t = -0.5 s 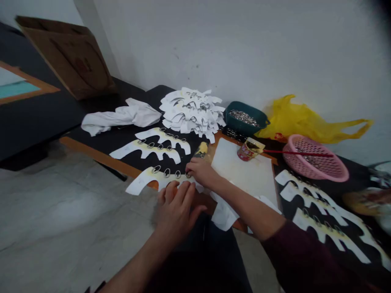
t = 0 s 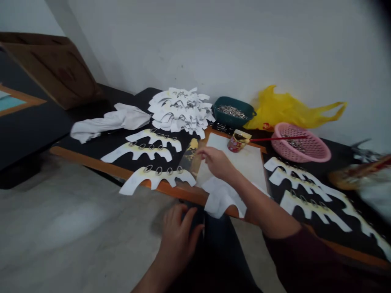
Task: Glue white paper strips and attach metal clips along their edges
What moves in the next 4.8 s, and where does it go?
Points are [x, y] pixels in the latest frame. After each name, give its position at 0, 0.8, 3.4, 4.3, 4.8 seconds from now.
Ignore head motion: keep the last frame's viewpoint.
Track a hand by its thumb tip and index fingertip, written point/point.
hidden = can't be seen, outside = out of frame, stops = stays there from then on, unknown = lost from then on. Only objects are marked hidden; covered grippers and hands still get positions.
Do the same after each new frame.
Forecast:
white scalloped paper strip: [225, 194] [249, 195] [253, 202] [250, 199] [253, 194]
left hand: [197, 223]/[197, 211] [222, 193]/[226, 186] [234, 205]/[234, 198] [219, 201]/[229, 183] [232, 188]/[228, 186]
right hand: [206, 156]/[197, 156] [267, 194]/[263, 189] [279, 210]/[273, 200] [280, 210]/[273, 206] [275, 191]/[273, 186]

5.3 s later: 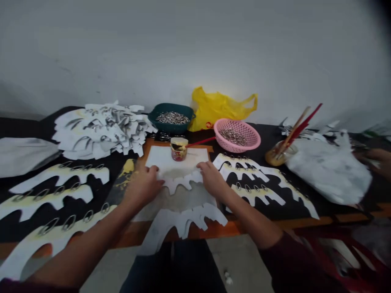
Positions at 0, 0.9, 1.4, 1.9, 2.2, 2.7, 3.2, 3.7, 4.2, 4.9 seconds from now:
red-handled glue brush: [200, 142] [206, 138] [217, 151] [219, 154] [221, 156] [203, 136] [218, 167] [220, 158] [223, 157] [191, 180]
left hand: [160, 178]/[156, 170] [183, 154]/[170, 148] [181, 160]/[174, 148] [167, 173]/[167, 167] [172, 207]/[169, 195] [164, 201]/[161, 193] [163, 201]/[161, 192] [154, 201]/[158, 191] [159, 203]/[158, 194] [162, 206]/[160, 199]
right hand: [204, 170]/[197, 165] [199, 133]/[197, 140] [226, 146]/[228, 152] unknown

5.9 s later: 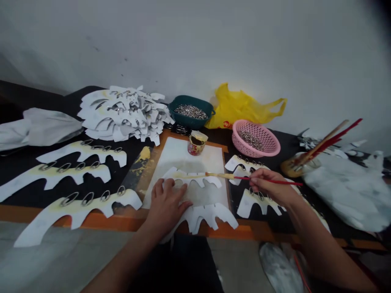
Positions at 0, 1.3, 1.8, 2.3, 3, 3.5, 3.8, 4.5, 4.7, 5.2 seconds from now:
red-handled glue brush: [249, 178] [208, 173] [213, 172] [209, 172] [210, 179] [215, 179] [218, 181] [221, 181] [224, 180] [210, 176]
right hand: [251, 180]/[253, 180] [213, 172]/[213, 173] [211, 169]/[212, 173] [211, 168]/[213, 173] [210, 182]/[207, 183] [214, 180]/[213, 181] [218, 182]/[217, 183] [218, 183]/[217, 185] [221, 181]/[221, 184] [209, 173]/[210, 177]

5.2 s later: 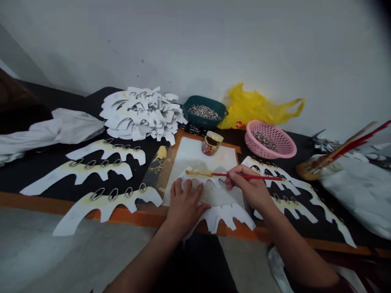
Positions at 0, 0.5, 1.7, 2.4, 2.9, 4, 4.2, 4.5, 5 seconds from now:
red-handled glue brush: [231, 176] [239, 178] [253, 181] [254, 184] [259, 181] [245, 183] [245, 182] [242, 179] [246, 173]
right hand: [230, 173]/[231, 177] [236, 178]/[236, 181] [247, 178]/[247, 183] [251, 183]/[252, 187] [255, 179]/[254, 184] [249, 180]/[250, 185] [249, 178]/[250, 183] [247, 175]/[247, 180] [260, 176]/[260, 180]

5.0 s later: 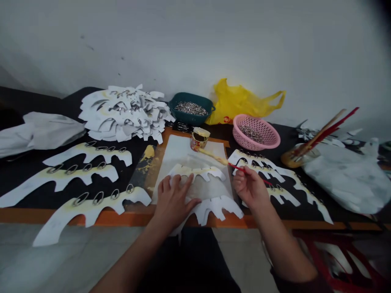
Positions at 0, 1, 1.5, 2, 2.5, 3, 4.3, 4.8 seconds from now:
red-handled glue brush: [231, 165] [237, 206] [251, 213] [255, 207] [272, 207] [277, 183] [224, 173] [224, 172]
left hand: [196, 197]/[192, 176] [178, 226]/[180, 222] [179, 221]/[181, 221] [180, 220]/[181, 221] [182, 220]/[180, 221] [187, 206]/[184, 207] [202, 207]/[195, 189] [201, 209]/[195, 190]
right hand: [243, 167]/[244, 171] [241, 200]/[240, 206] [253, 216]/[255, 217] [259, 204]/[256, 204] [277, 211]/[278, 211] [286, 184]/[285, 185] [228, 174]/[227, 173] [229, 171]/[228, 172]

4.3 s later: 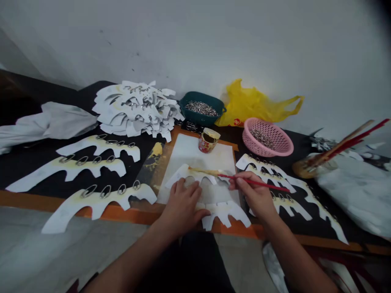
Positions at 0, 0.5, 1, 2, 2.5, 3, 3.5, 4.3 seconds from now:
red-handled glue brush: [235, 178] [234, 177] [233, 177] [235, 163] [259, 205] [248, 207] [245, 212] [270, 202]
left hand: [208, 212]/[202, 191] [208, 213]/[202, 192] [208, 211]/[204, 190] [208, 211]/[204, 189] [189, 193]/[201, 182] [179, 205]/[199, 182] [179, 220]/[200, 183] [180, 221]/[200, 183]
right hand: [240, 180]/[237, 178] [241, 176]/[239, 177] [240, 175]/[239, 177] [246, 165]/[247, 168] [270, 202]/[269, 206] [256, 203]/[255, 206] [245, 212]/[242, 211] [274, 202]/[272, 202]

